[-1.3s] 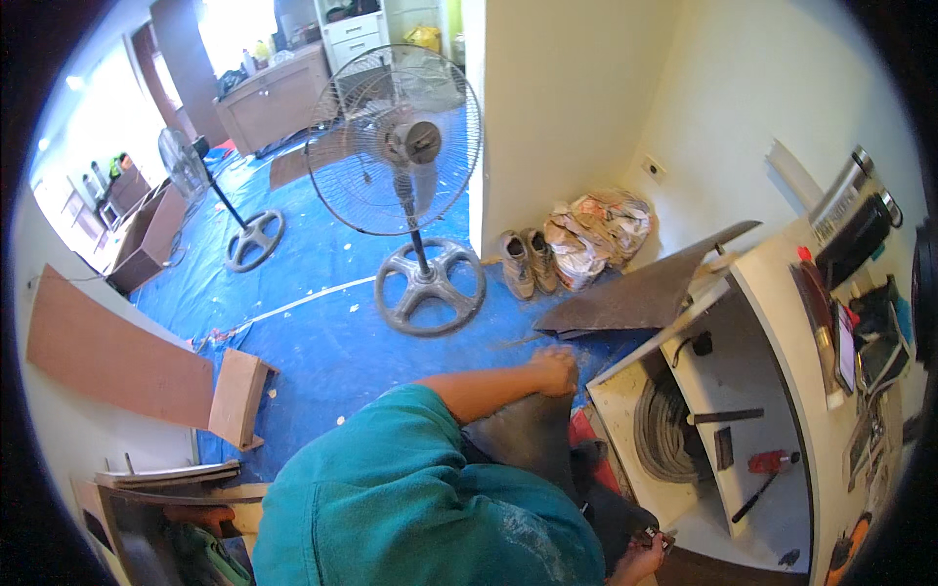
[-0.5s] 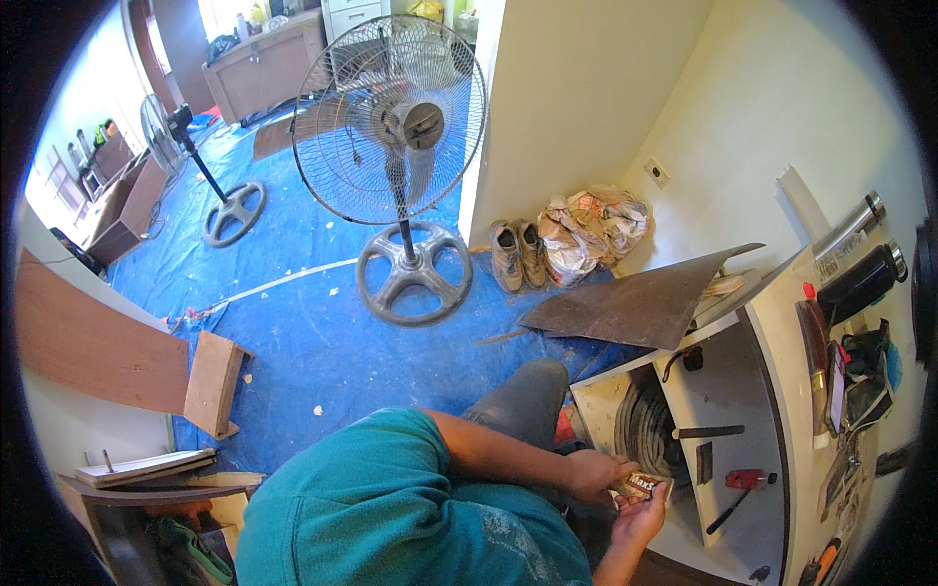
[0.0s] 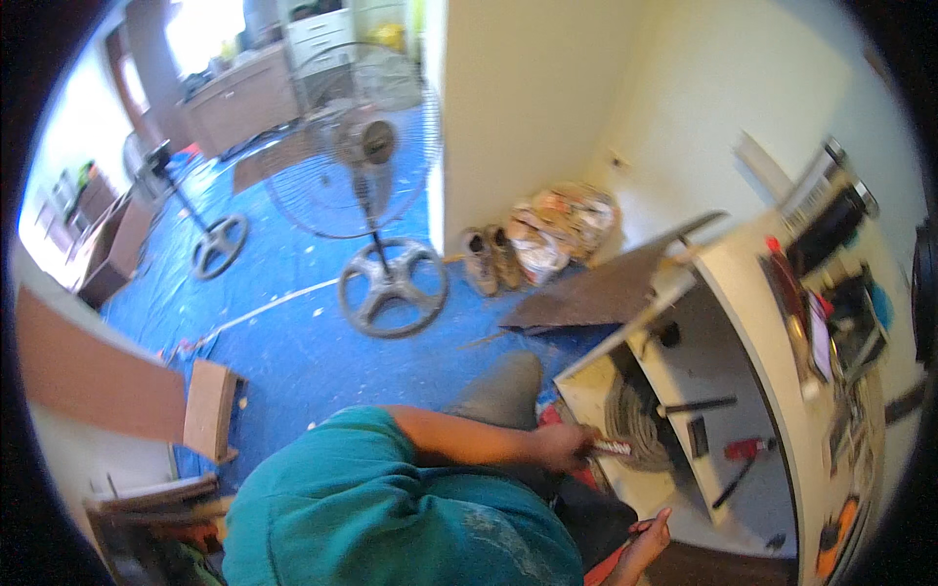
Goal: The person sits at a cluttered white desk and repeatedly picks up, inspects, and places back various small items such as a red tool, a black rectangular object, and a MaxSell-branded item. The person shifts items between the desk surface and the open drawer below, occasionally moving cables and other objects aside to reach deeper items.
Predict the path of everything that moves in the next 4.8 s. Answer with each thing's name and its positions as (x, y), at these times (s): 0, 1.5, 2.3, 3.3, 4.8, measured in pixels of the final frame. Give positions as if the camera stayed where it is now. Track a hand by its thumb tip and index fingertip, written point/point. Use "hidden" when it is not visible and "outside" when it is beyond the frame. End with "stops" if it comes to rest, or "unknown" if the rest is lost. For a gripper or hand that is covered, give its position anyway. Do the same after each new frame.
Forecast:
flat black MaxSell package: (605, 447) (762, 323) stops
dark gray rectangular sanding pad: (698, 437) (698, 437) (683, 439) (780, 542) (787, 498)
left hand: (584, 466)/(597, 444) (746, 316)/(761, 303) (749, 308)/(754, 290) (759, 253)/(747, 244) (770, 263)/(761, 244)
right hand: (664, 510)/(649, 515) (612, 523)/(631, 528) (692, 450)/(686, 455) (776, 560)/(780, 557) (785, 493)/(798, 490)

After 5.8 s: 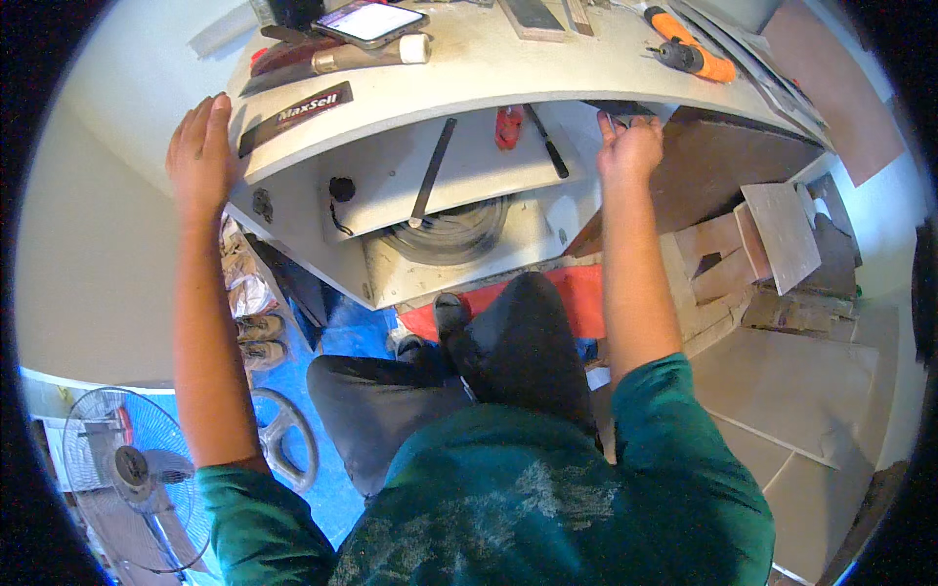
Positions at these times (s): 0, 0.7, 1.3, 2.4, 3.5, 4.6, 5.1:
dark gray rectangular sanding pad: (621, 110) (641, 105) (566, 106) (525, 110) (529, 238) (366, 149) (450, 123)
left hand: (225, 106)/(218, 98) (228, 103)/(223, 97) (229, 106)/(222, 97) (221, 116)/(219, 98) (510, 313)/(493, 259) (398, 149)/(393, 142) (492, 171)/(485, 153)
right hand: (635, 121)/(652, 111) (666, 105)/(667, 97) (607, 109)/(591, 90) (546, 107)/(546, 98) (568, 212)/(550, 212) (625, 24)/(627, 18) (629, 25)/(627, 18)

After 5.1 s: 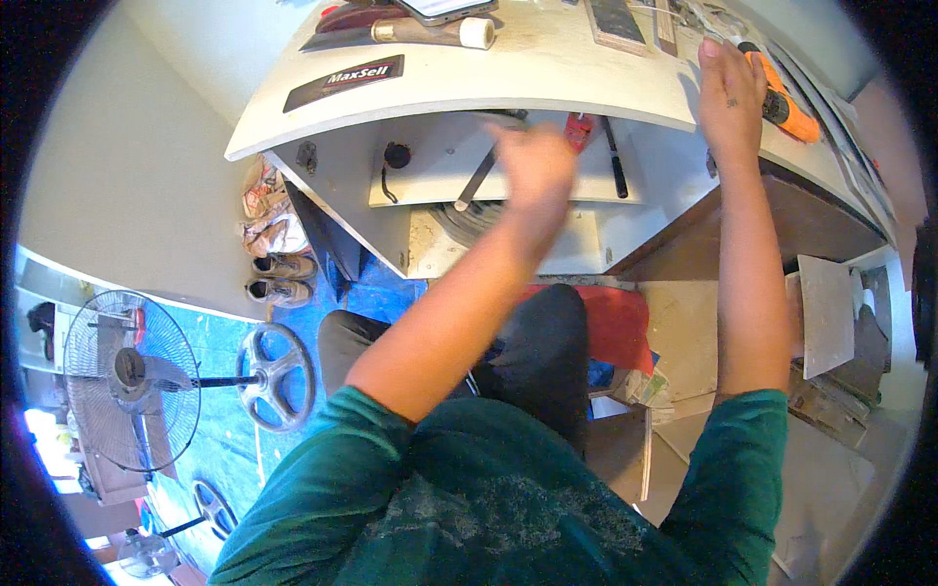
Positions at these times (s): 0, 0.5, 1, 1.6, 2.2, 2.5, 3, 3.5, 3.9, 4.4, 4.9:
dark gray rectangular sanding pad: (501, 116) (520, 114) (483, 116) (476, 120) (381, 132) (431, 221) (477, 308) (731, 178) (570, 117) (597, 122) (484, 119)
left hand: (536, 175)/(532, 155) (572, 131)/(577, 139) (537, 122)/(543, 126) (544, 126)/(549, 128) (437, 152)/(438, 147) (423, 223)/(431, 214) (473, 301)/(469, 288) (362, 307)/(356, 300) (352, 324)/(338, 313) stops
right hand: (707, 49)/(707, 41) (703, 45)/(720, 29) (709, 51)/(720, 40) (708, 52)/(726, 41) (709, 53)/(730, 41) (736, 79)/(743, 72) (520, 299)/(472, 300) (730, 192)/(717, 173) (552, 123)/(538, 122) (546, 129)/(557, 128) (455, 133)/(457, 135)

